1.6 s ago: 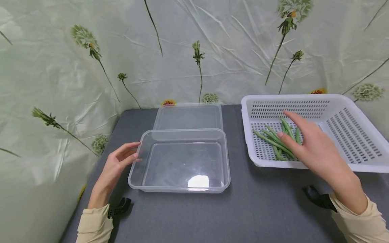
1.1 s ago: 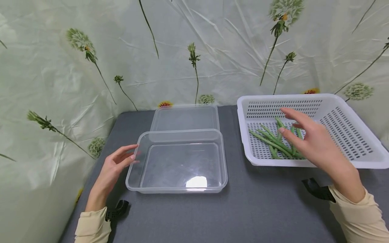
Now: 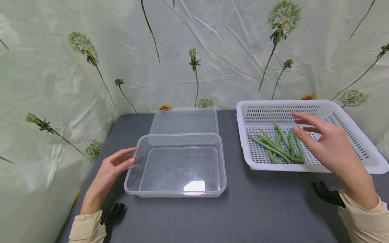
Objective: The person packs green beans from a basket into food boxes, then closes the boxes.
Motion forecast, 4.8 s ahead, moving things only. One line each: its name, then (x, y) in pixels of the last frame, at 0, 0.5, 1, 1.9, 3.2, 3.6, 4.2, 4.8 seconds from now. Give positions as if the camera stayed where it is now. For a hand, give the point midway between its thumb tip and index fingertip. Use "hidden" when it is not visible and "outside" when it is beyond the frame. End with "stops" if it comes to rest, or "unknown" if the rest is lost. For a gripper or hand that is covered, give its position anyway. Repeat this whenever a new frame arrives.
green bean: (284, 138) (284, 138) (284, 138) (284, 138) (283, 138) (283, 132) (281, 130) (281, 128)
right hand: (293, 123) (290, 126) (287, 116) (283, 124) (276, 126) (277, 120) (274, 115) (272, 115)

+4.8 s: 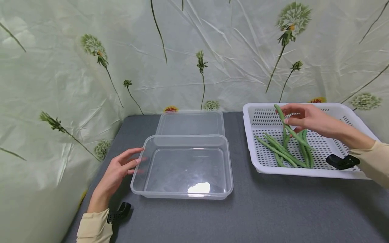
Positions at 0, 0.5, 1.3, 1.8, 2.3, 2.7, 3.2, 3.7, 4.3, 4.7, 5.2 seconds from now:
green bean: (291, 130) (285, 131) (278, 133) (266, 136) (247, 139) (225, 142) (217, 160) (212, 169) stops
right hand: (280, 117) (279, 115) (274, 117) (264, 121) (245, 125) (222, 132) (210, 145) (211, 149) (212, 149) (220, 148) (245, 143)

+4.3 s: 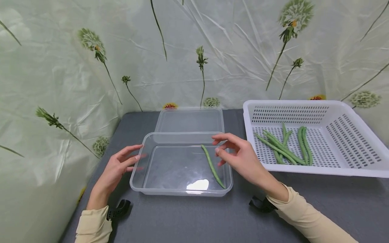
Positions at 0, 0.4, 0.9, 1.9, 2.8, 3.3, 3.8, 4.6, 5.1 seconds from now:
right hand: (212, 147) (220, 146) (245, 141) (276, 130) (277, 126) (277, 131) (277, 136) (277, 134) (278, 131)

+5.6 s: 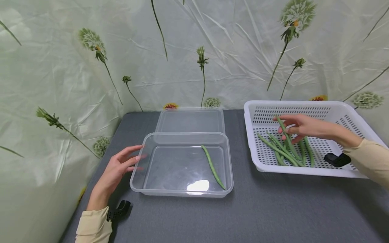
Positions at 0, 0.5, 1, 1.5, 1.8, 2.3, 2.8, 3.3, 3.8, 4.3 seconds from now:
green bean: (288, 139) (289, 136) (290, 129) (288, 126) (286, 124) (280, 122) (265, 132) (250, 140) (231, 150) (215, 155)
right hand: (279, 127) (284, 122) (285, 119) (282, 116) (281, 113) (274, 112) (258, 121) (242, 130) (225, 140) (207, 143)

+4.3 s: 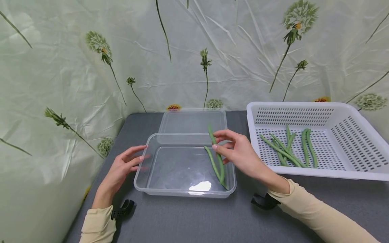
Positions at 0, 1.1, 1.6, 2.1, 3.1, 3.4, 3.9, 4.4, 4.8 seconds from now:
green bean: (218, 155) (202, 170) stops
right hand: (210, 143) (203, 149) (205, 149) (218, 149) (251, 143) (260, 142) (274, 137) (275, 131) (275, 128)

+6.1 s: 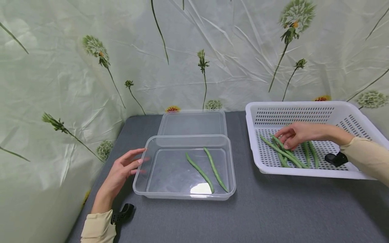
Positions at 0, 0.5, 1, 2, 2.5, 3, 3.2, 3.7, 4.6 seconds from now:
green bean: (287, 151) (285, 148) (285, 140) (284, 125) (284, 126) (279, 124) (276, 122) (270, 123) (236, 145)
right hand: (280, 143) (280, 142) (277, 130) (278, 117) (277, 117) (274, 115) (272, 114) (265, 118) (232, 139)

